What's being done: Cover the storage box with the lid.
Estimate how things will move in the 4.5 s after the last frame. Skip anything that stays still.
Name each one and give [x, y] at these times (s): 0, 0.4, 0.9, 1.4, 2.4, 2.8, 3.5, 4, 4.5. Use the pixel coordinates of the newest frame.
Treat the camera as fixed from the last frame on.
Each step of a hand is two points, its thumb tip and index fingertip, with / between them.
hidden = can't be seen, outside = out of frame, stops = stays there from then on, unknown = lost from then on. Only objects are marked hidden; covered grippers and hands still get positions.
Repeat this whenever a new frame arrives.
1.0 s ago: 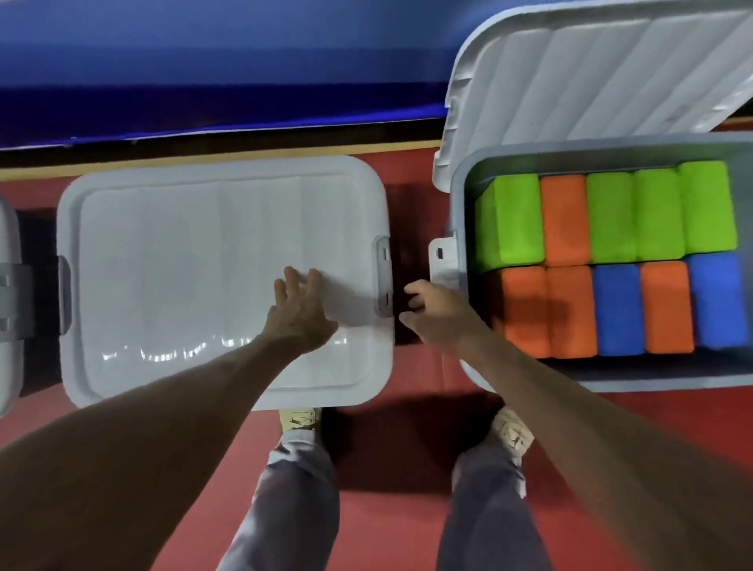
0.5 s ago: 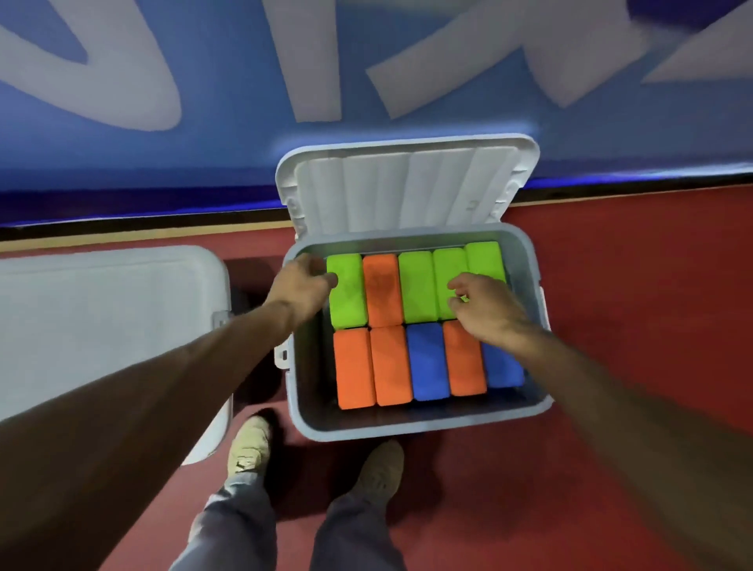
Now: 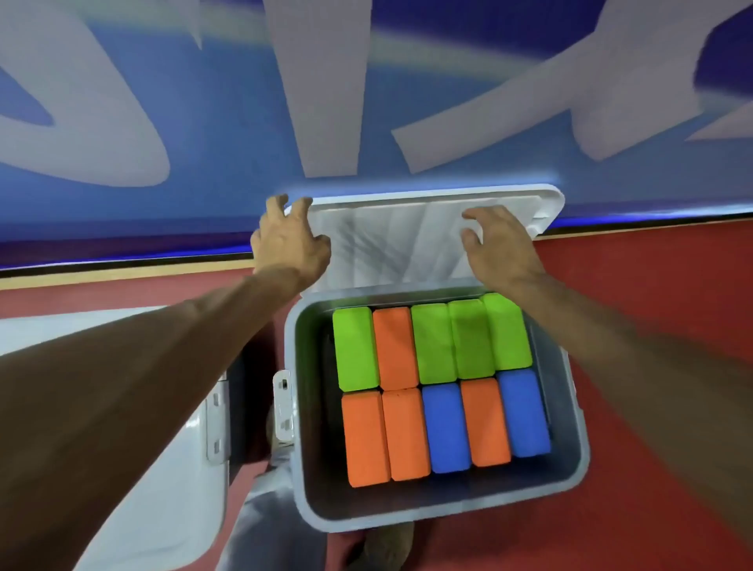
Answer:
white ribbed plastic box lid: [418, 239] [412, 240] [441, 270] [437, 306] [437, 371] [443, 376] [446, 379] [444, 379] [427, 384]
left hand: [318, 235]/[305, 195] [315, 224]/[313, 194] [316, 266]/[288, 284] [316, 353]/[292, 366] [308, 504]/[282, 486] [311, 460]/[291, 453] [305, 440]/[281, 416] [298, 434]/[276, 402] [464, 430]/[453, 367]
right hand: [467, 230]/[467, 212] [404, 201]/[416, 190] [417, 258]/[426, 246] [442, 375]/[447, 343] [445, 496]/[440, 487] [408, 448]/[397, 410] [385, 440]/[380, 383] [385, 440]/[378, 385] [519, 395]/[528, 363]

